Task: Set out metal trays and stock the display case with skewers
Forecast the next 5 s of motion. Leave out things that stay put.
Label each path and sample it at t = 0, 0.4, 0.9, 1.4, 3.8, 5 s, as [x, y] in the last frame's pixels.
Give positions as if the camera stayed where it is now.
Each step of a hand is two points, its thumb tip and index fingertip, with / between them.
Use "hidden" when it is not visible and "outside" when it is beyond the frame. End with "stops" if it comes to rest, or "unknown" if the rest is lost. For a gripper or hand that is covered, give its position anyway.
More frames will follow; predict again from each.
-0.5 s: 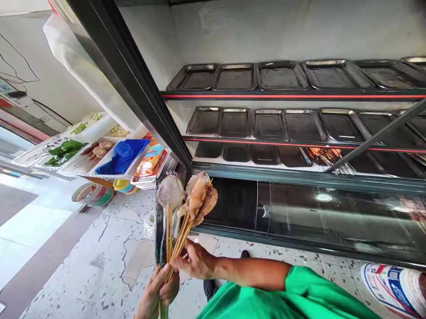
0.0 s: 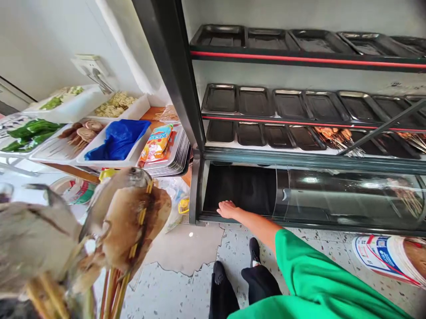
bunch of brown and white squid skewers: [232, 194] [224, 202] [236, 183] [231, 176] [241, 179] [237, 178]
bunch of whole fish skewers: [209, 202] [215, 195] [220, 190] [216, 188] hidden [214, 185]
right hand: [217, 209]/[217, 209] [219, 246]/[215, 250] [233, 195]/[233, 201] [230, 189]/[229, 191] [240, 192]/[241, 198] [235, 194]/[235, 197]

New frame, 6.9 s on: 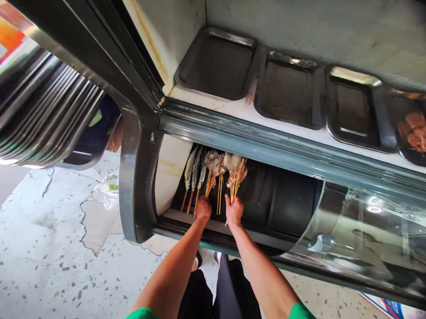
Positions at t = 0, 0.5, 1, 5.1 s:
bunch of brown and white squid skewers: [235, 171] [245, 173] stops
right hand: [227, 195]/[229, 203] [236, 195]/[238, 201] [228, 191]/[232, 186] unknown

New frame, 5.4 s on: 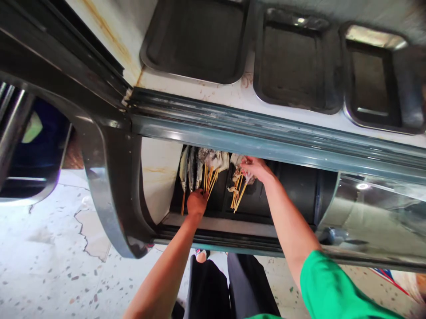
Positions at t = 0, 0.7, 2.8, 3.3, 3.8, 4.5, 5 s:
bunch of brown and white squid skewers: [242, 174] [247, 170] [246, 165] [246, 165] [248, 166] [250, 164] [252, 163]
left hand: [207, 192]/[203, 191] [225, 251]/[232, 243] [239, 208]/[241, 208] [237, 211]/[237, 211] [235, 215]/[235, 210] [246, 203]/[244, 204] [241, 192]/[237, 190]
right hand: [238, 164]/[241, 163] [255, 187]/[248, 190] [261, 172]/[262, 172] [243, 179]/[247, 171] [257, 174]/[256, 174] [250, 189]/[252, 190] [249, 189]/[249, 191]

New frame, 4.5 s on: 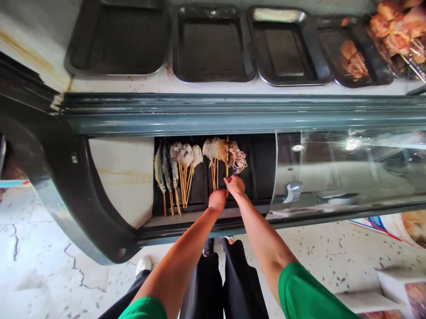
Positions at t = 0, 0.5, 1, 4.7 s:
left hand: [226, 191]/[226, 194] [219, 183]/[216, 182] [194, 195]/[193, 197] outside
right hand: [227, 178]/[231, 179] [228, 179]/[229, 181] [223, 180]/[224, 181] outside

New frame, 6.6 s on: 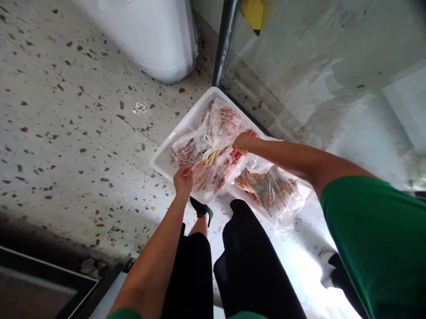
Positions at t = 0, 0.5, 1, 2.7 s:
clear plastic bag: [220, 173] [209, 179] hidden hidden
left hand: [194, 167]/[195, 163] [174, 211]/[177, 202] unknown
right hand: [240, 150]/[238, 150] [264, 174]/[262, 163] unknown

